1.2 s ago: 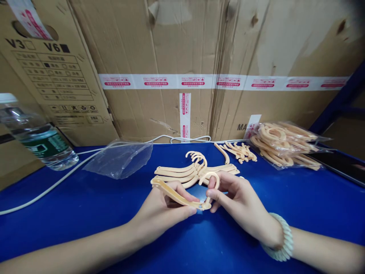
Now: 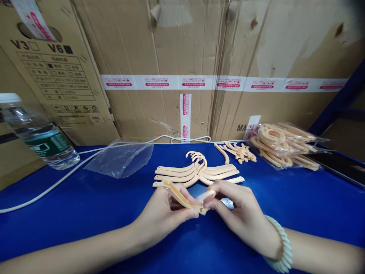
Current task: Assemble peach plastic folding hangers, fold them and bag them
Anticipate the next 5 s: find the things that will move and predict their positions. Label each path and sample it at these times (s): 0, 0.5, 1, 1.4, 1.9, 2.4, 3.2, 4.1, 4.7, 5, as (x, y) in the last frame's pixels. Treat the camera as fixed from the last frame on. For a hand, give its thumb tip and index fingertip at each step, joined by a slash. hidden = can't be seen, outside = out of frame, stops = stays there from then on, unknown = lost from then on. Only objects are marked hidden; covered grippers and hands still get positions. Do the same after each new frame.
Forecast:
peach folding hanger: (184, 199) (186, 187) (187, 187) (187, 183) (184, 182) (184, 184) (199, 198) (196, 174) (200, 186) (200, 178)
peach hanger hook: (206, 197) (212, 185) (203, 181) (201, 175) (196, 172) (191, 176) (192, 188) (196, 154) hidden hidden
peach hanger arm: (224, 153) (224, 153) (224, 153) (221, 149) (227, 144) (222, 163) (222, 178) (218, 179) hidden hidden
left hand: (204, 213)/(195, 208) (200, 201)/(196, 192) (201, 200)/(193, 195) (199, 194)/(192, 190) (198, 193)/(191, 185) (198, 196)/(190, 185) (201, 203)/(196, 198) (171, 170)/(167, 167) (172, 199)/(171, 200) (171, 183)/(171, 189)
right hand: (206, 198)/(207, 208) (202, 195)/(215, 198) (216, 163)/(213, 168) (227, 157)/(223, 163) (237, 143)/(233, 140) (215, 181)/(213, 166) (205, 200)/(205, 195) (232, 179)/(235, 178) (235, 190)/(240, 191) (234, 181)/(237, 184)

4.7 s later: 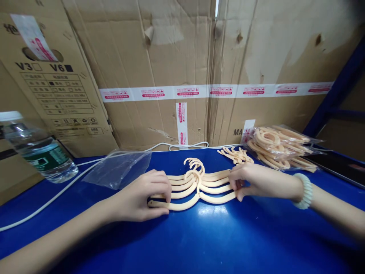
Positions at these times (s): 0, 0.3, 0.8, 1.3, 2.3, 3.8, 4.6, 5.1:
peach folding hanger: (197, 194) (198, 186) (195, 169) (193, 166) (193, 166) (189, 164) (186, 167) (188, 171)
peach folding hanger: (197, 186) (198, 181) (196, 165) (194, 163) stops
peach folding hanger: (197, 181) (198, 177) (195, 163) (193, 160) stops
peach folding hanger: (196, 177) (196, 177) (195, 160) (193, 158) stops
peach folding hanger: (194, 174) (194, 174) (194, 157) (192, 155) stops
small peach hanger clip: hidden hidden hidden hidden hidden (228, 146) (233, 158) (232, 160)
left hand: (170, 209)/(169, 210) (169, 192)/(169, 199) (166, 184)/(175, 180) (169, 185)/(173, 175) (165, 182)/(176, 176) (163, 177)/(174, 173) (161, 176)/(170, 176) (162, 176)/(171, 178)
right hand: (233, 197)/(239, 197) (232, 187)/(235, 191) (226, 168)/(224, 173) (225, 166)/(218, 164) (244, 150)/(239, 151) (231, 156)/(236, 142) (225, 166)/(228, 167) (223, 171)/(230, 170)

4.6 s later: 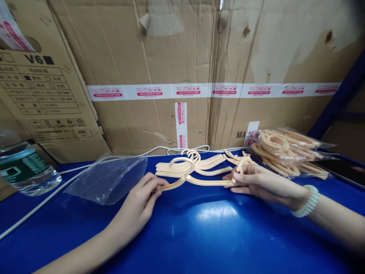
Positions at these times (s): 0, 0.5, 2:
peach folding hanger: (188, 177) (190, 182) (195, 198)
small peach hanger clip: (242, 167) (240, 169) (261, 197)
left hand: (158, 188)/(169, 188) (159, 188)/(170, 190) (160, 206)/(168, 212)
right hand: (233, 176)/(235, 177) (231, 183)/(238, 180) (258, 192)/(261, 194)

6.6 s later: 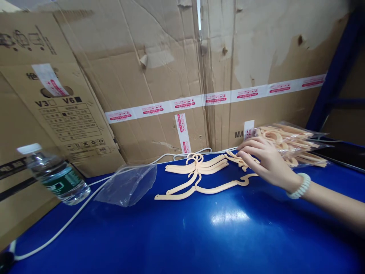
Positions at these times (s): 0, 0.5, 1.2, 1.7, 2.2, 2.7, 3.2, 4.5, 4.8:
peach folding hanger: (197, 172) (197, 172) (196, 172) (196, 173) (190, 163) (192, 186) (193, 189) (191, 186) (193, 193)
small peach hanger clip: hidden hidden hidden (248, 155) (250, 135) (246, 166) (243, 171) (254, 167) (250, 186)
right hand: (240, 154)/(239, 159) (243, 150)/(242, 155) (245, 157)/(245, 162) (248, 158)/(246, 158) (243, 153)/(245, 152) (237, 179)/(237, 180) (237, 182)/(245, 186) (250, 166)/(247, 166) (249, 187)/(248, 185)

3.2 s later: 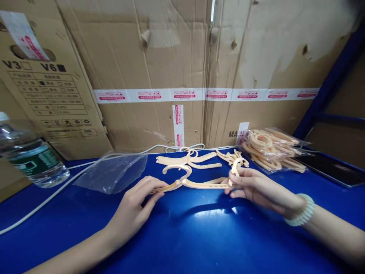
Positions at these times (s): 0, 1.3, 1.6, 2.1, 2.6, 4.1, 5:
small peach hanger clip: (235, 168) (245, 166) (238, 183) (237, 182) (237, 182) (239, 184) (239, 184)
right hand: (227, 178)/(234, 182) (242, 164)/(238, 164) (237, 184)/(236, 183) (236, 176)/(231, 168) (230, 185)/(223, 178) (235, 168)/(233, 169) (238, 165)/(236, 167)

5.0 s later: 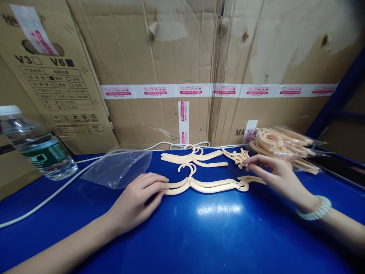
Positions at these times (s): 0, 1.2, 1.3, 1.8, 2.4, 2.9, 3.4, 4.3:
peach folding hanger: (193, 161) (193, 161) (193, 161) (193, 161) (193, 161) (193, 162) (194, 152) (193, 170)
left hand: (162, 190)/(171, 190) (160, 190)/(170, 189) (156, 186)/(169, 191) (155, 187)/(164, 189) (158, 188)/(171, 187) (159, 191)/(171, 188) (155, 201)/(170, 202) (165, 190)/(176, 182)
right hand: (247, 164)/(244, 166) (246, 163)/(244, 166) (246, 164)/(244, 167) (246, 164)/(243, 167) (240, 164)/(234, 162) (221, 166)/(216, 164) (226, 158)/(228, 161) (227, 184)/(234, 188)

